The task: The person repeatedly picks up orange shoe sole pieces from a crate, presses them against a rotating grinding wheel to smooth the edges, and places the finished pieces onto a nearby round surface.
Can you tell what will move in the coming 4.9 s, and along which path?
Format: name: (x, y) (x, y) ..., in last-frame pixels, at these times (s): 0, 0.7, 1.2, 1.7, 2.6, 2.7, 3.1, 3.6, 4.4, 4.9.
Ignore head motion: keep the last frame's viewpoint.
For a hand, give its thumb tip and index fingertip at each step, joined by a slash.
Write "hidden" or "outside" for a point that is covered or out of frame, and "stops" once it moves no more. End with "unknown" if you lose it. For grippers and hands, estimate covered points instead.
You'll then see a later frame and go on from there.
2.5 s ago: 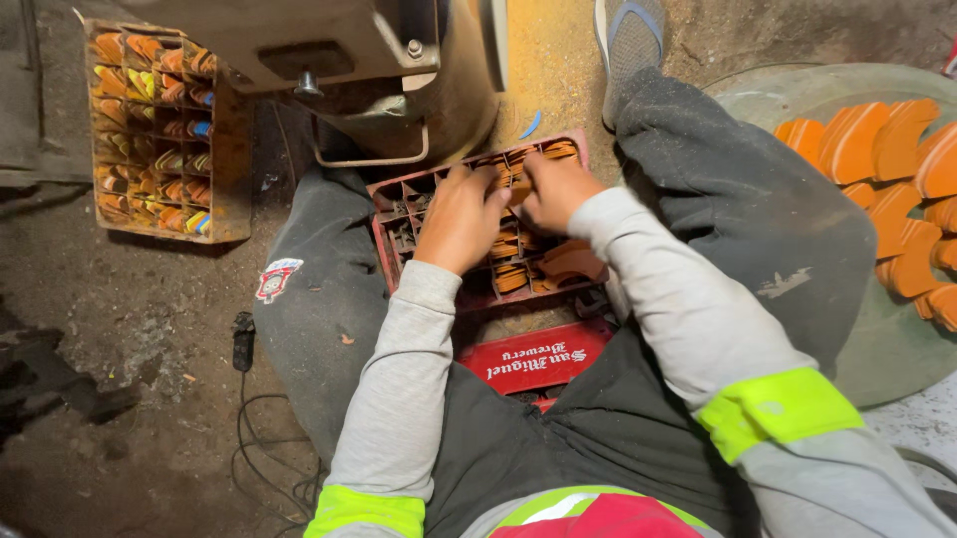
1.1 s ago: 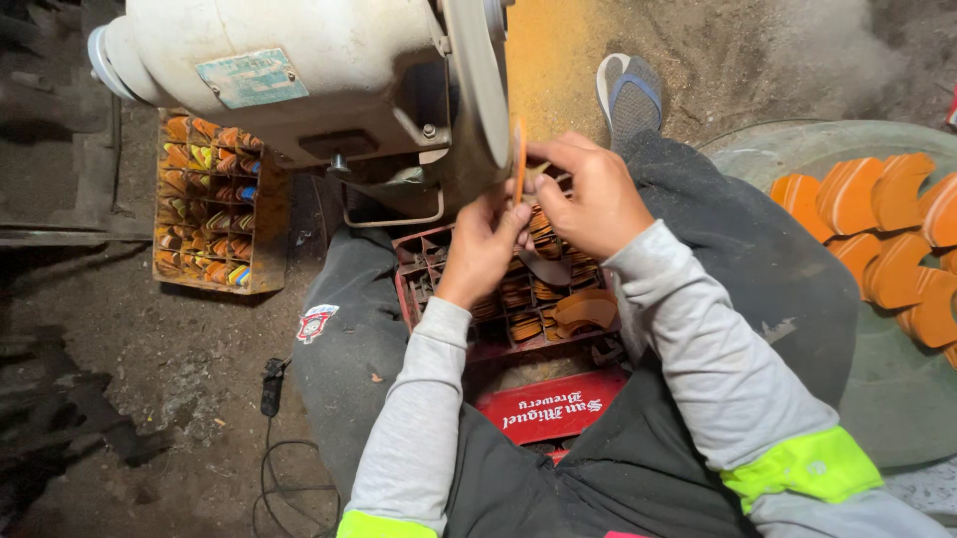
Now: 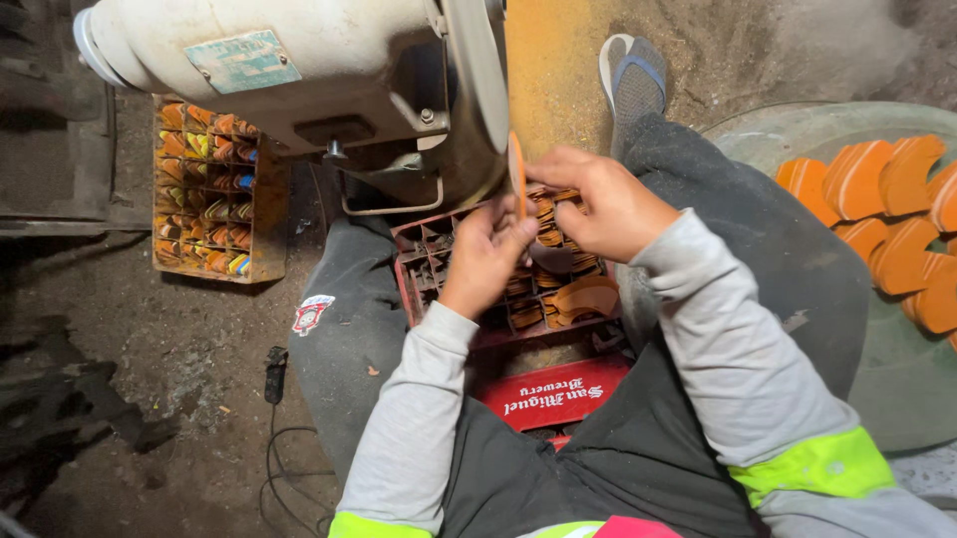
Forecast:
curved orange sole piece: (517, 175) (536, 170) (509, 138) (510, 122) (510, 116) (511, 122) (537, 220) (541, 158) (545, 208) hidden
left hand: (536, 220)/(535, 208) (550, 208)/(535, 175) (520, 184)/(532, 176) (519, 167)/(532, 173) (523, 159)/(534, 165) (518, 173)/(531, 173) (528, 244)/(520, 192) (553, 212)/(542, 193) (529, 242)/(522, 215) (527, 256)/(514, 241)
right hand: (560, 206)/(524, 167) (565, 147)/(543, 138) (556, 161)/(516, 129) (551, 151)/(516, 122) (546, 150)/(516, 117) (552, 161)/(523, 131) (563, 203)/(542, 189) (544, 181)/(556, 163) (583, 207)/(561, 177) (579, 297)/(579, 273)

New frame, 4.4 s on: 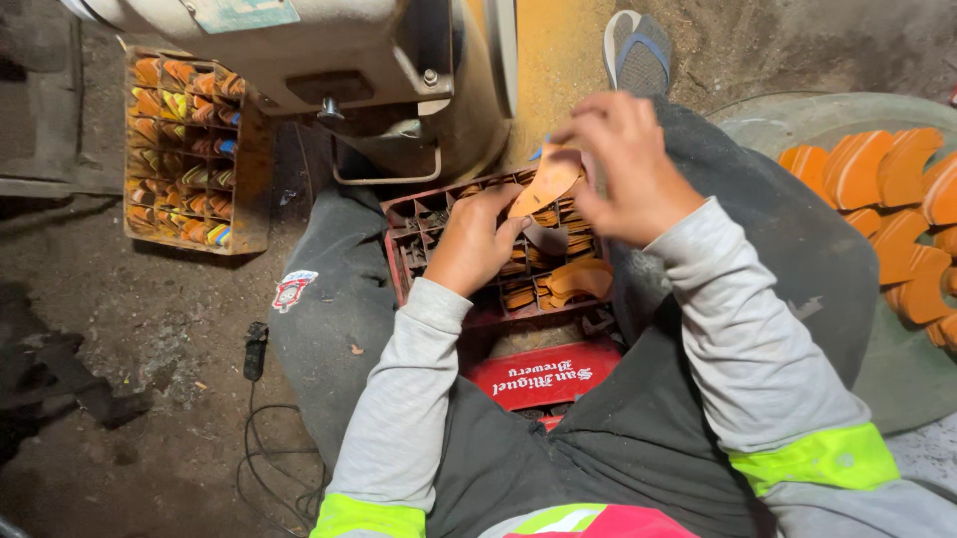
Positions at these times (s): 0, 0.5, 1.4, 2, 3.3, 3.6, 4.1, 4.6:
stack of curved orange sole pieces: (580, 278) (579, 282) (582, 282) (580, 285) (521, 248) (527, 267) (502, 258) (504, 282)
left hand: (527, 220)/(520, 191) (524, 234)/(510, 218) (536, 239)/(519, 225) (540, 241)/(524, 227) (497, 212)/(527, 209) (492, 215)/(521, 212) (484, 210)/(493, 210) (478, 209)/(496, 234)
right hand: (586, 183)/(567, 151) (570, 280)/(571, 257) (580, 261)/(578, 247) (573, 296)/(575, 260) (514, 273)/(519, 221) (563, 266)/(546, 236) (532, 270)/(537, 259) (494, 322)/(536, 304)

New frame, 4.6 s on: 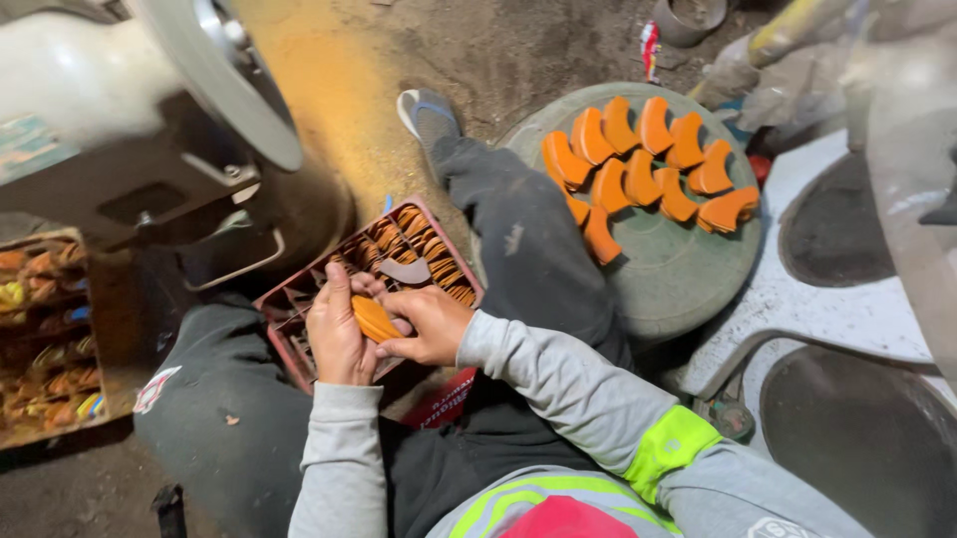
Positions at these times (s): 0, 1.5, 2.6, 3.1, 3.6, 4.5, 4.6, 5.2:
stack of curved orange sole pieces: (375, 320) (627, 240) (634, 245) stops
curved orange sole piece: hidden hidden hidden hidden (349, 179) (326, 183) (349, 206) (318, 170)
left hand: (328, 268)/(355, 284) (399, 286)/(406, 279) (381, 289)/(366, 283) (384, 281)/(371, 279) (375, 228)/(365, 202) (362, 212)/(360, 206) (376, 236)/(352, 217) (349, 205)/(354, 194)
right hand: (378, 356)/(408, 325) (621, 261)/(635, 251) (413, 287)/(400, 269) (387, 264)/(388, 247) (349, 207)/(352, 174) (368, 190)/(329, 167) (384, 205)/(355, 196) (354, 184)/(323, 163)

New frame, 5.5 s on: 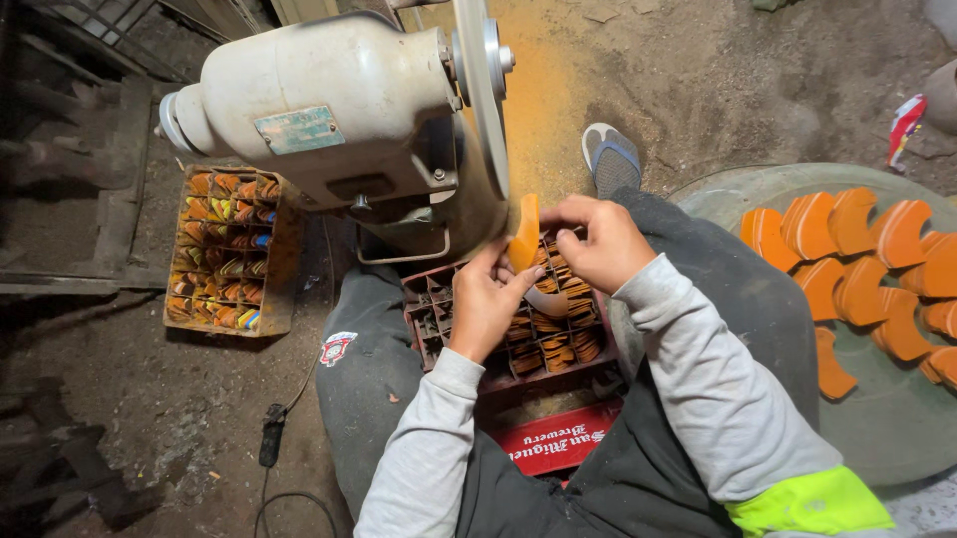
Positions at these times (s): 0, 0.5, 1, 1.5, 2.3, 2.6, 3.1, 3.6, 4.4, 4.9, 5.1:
curved orange sole piece: (525, 233) (507, 185) (547, 244) (553, 256) (507, 183) (525, 225) (510, 188) (512, 189) (511, 183) (527, 233) (522, 212)
left hand: (539, 274)/(519, 243) (522, 227)/(526, 219) (569, 300)/(537, 288) (538, 274)/(522, 229) (518, 216)/(528, 223) (534, 252)/(530, 254) (523, 222)/(529, 230) (526, 223)/(532, 233) (525, 218)/(530, 226) (541, 262)/(534, 258) (541, 245)/(540, 251)
right hand: (565, 235)/(536, 218) (538, 208)/(513, 176) (562, 250)/(546, 218) (564, 263)/(549, 236) (540, 206)/(511, 176) (565, 237)/(541, 227) (546, 211)/(516, 183) (550, 214)/(521, 186) (548, 203)/(518, 172) (576, 245)/(546, 225) (557, 232)/(532, 204)

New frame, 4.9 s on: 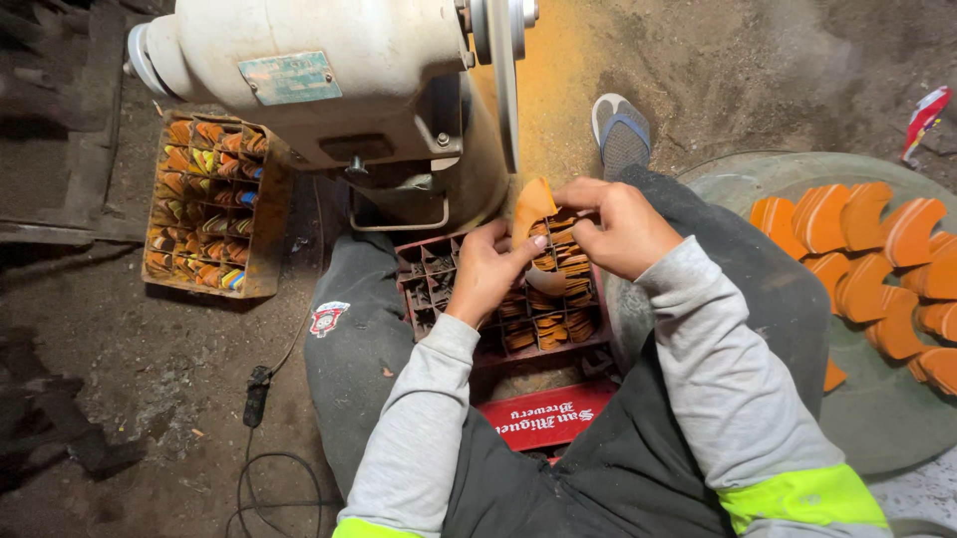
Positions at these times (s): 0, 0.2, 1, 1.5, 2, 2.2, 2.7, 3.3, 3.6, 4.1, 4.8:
curved orange sole piece: (531, 208) (528, 185) (519, 179) (532, 206) (520, 155) (525, 209) (551, 193) (517, 145) (516, 225) (538, 269) (564, 320)
left hand: (543, 239)/(536, 234) (546, 222)/(543, 227) (533, 206)/(536, 216) (532, 240)/(504, 232) (529, 199)/(533, 207) (534, 248)/(534, 242) (560, 253)/(533, 208) (530, 190)/(534, 191) (524, 260)/(501, 230) (524, 280)/(500, 261) (523, 279)/(506, 259)
right hand: (583, 224)/(553, 201) (564, 209)/(540, 177) (550, 204)/(527, 162) (596, 229)/(566, 209) (554, 195)/(525, 154) (563, 236)/(532, 210) (554, 205)/(571, 197) (551, 189)/(524, 145) (547, 247)/(527, 223) (558, 310)/(539, 285) (524, 275)/(528, 256)

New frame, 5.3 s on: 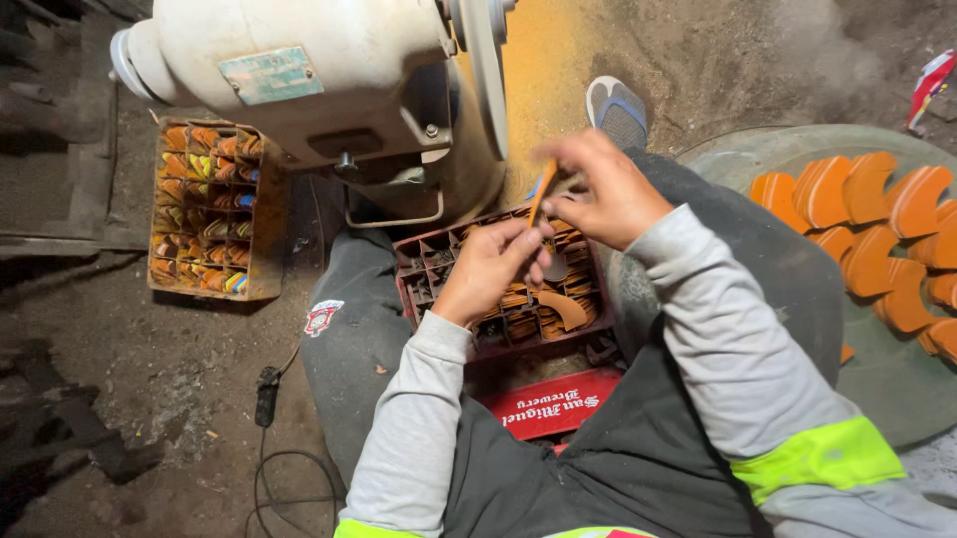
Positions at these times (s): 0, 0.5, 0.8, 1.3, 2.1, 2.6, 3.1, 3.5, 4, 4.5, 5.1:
curved orange sole piece: (541, 191) (507, 146) (526, 186) (508, 141) (511, 167) (541, 207) (516, 148) (511, 161) (508, 134) (524, 185) (525, 209)
left hand: (536, 234)/(552, 237) (521, 192)/(530, 185) (527, 228)/(516, 203) (524, 189)/(528, 182) (528, 213)/(531, 203) (540, 248)/(490, 203) (526, 190)/(534, 180) (520, 199)/(529, 202) (519, 180)/(530, 179) (539, 220)/(534, 208) (537, 241)/(525, 217)
right hand: (551, 205)/(546, 169) (534, 163)/(511, 129) (558, 195)/(535, 179) (545, 173)/(513, 131) (551, 197)/(520, 156) (565, 196)/(555, 173) (548, 162)/(523, 131) (555, 181)/(518, 154) (544, 164)/(515, 126) (562, 196)/(532, 177) (566, 211)/(538, 196)

